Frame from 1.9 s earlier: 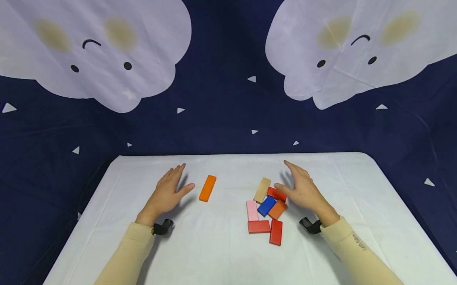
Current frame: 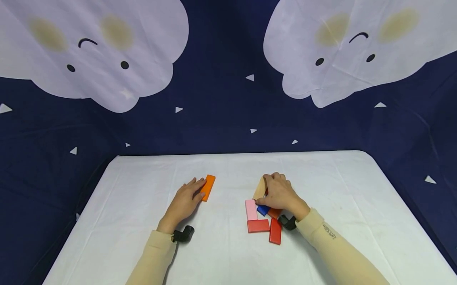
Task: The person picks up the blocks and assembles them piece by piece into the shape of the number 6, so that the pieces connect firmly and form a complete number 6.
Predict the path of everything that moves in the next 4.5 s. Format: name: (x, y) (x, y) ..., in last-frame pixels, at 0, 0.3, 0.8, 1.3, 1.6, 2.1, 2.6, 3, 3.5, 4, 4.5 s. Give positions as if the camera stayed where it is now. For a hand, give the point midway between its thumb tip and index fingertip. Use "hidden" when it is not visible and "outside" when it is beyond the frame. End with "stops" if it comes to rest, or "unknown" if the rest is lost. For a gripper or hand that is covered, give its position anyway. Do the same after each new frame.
natural wood block: (261, 188) (261, 187) (255, 179) (243, 173) (238, 169) (230, 164) (225, 163) (222, 162) (219, 163) stops
right hand: (261, 189) (261, 187) (256, 180) (244, 174) (239, 170) (231, 164) (226, 163) (223, 162) (221, 164) stops

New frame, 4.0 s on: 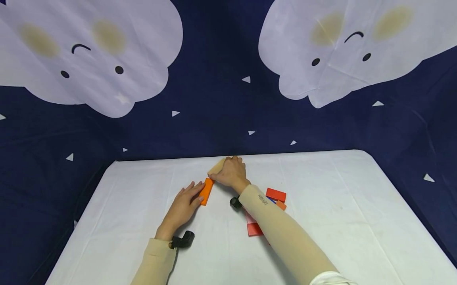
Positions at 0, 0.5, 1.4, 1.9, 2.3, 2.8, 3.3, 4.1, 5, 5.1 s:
pink block: (250, 215) (250, 215) (250, 215) (250, 215) (250, 215) (250, 215) (249, 213) (250, 210) (242, 212) (240, 212)
right hand: (218, 169) (220, 168) (221, 166) (236, 163) (246, 181) (249, 203) (250, 213) (248, 210) (242, 211) (240, 212)

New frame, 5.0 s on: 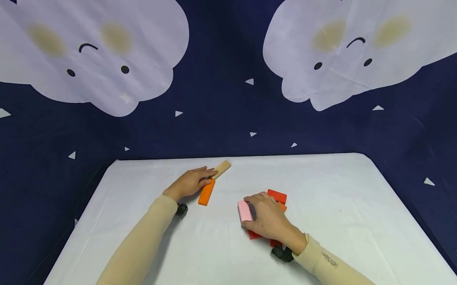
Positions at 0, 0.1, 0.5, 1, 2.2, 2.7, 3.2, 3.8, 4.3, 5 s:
pink block: (245, 211) (243, 211) (230, 213) (214, 215) (202, 217) stops
right hand: (243, 212) (241, 212) (229, 214) (212, 216) (201, 217) (200, 217) (201, 216) (201, 217) (210, 211) (240, 207)

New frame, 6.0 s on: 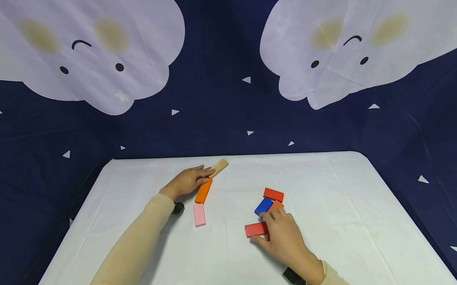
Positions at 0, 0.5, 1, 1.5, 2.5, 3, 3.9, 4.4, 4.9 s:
red block: (256, 230) (255, 229) (253, 230) (251, 228) (232, 222) (223, 228) (209, 230) stops
right hand: (257, 230) (255, 233) (254, 233) (251, 231) (231, 224) (222, 230) (210, 233) stops

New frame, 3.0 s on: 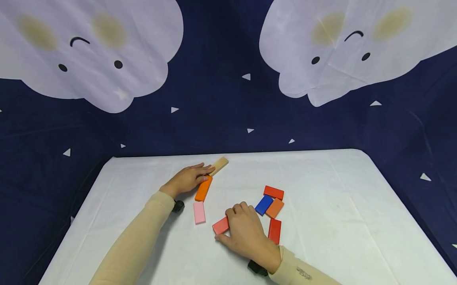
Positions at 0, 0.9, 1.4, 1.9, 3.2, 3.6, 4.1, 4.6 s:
red block: (222, 226) (209, 228) stops
right hand: (222, 228) (210, 231) (210, 230) (211, 229) (266, 226) (272, 229) stops

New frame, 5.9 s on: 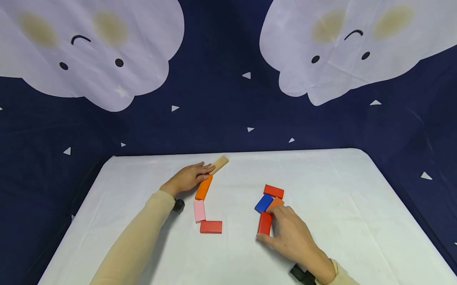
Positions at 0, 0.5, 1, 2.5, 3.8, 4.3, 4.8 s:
red block: (265, 224) (256, 221) (246, 218) (232, 217) stops
right hand: (263, 226) (255, 224) (245, 220) (231, 219) (233, 222) (253, 209) (264, 203)

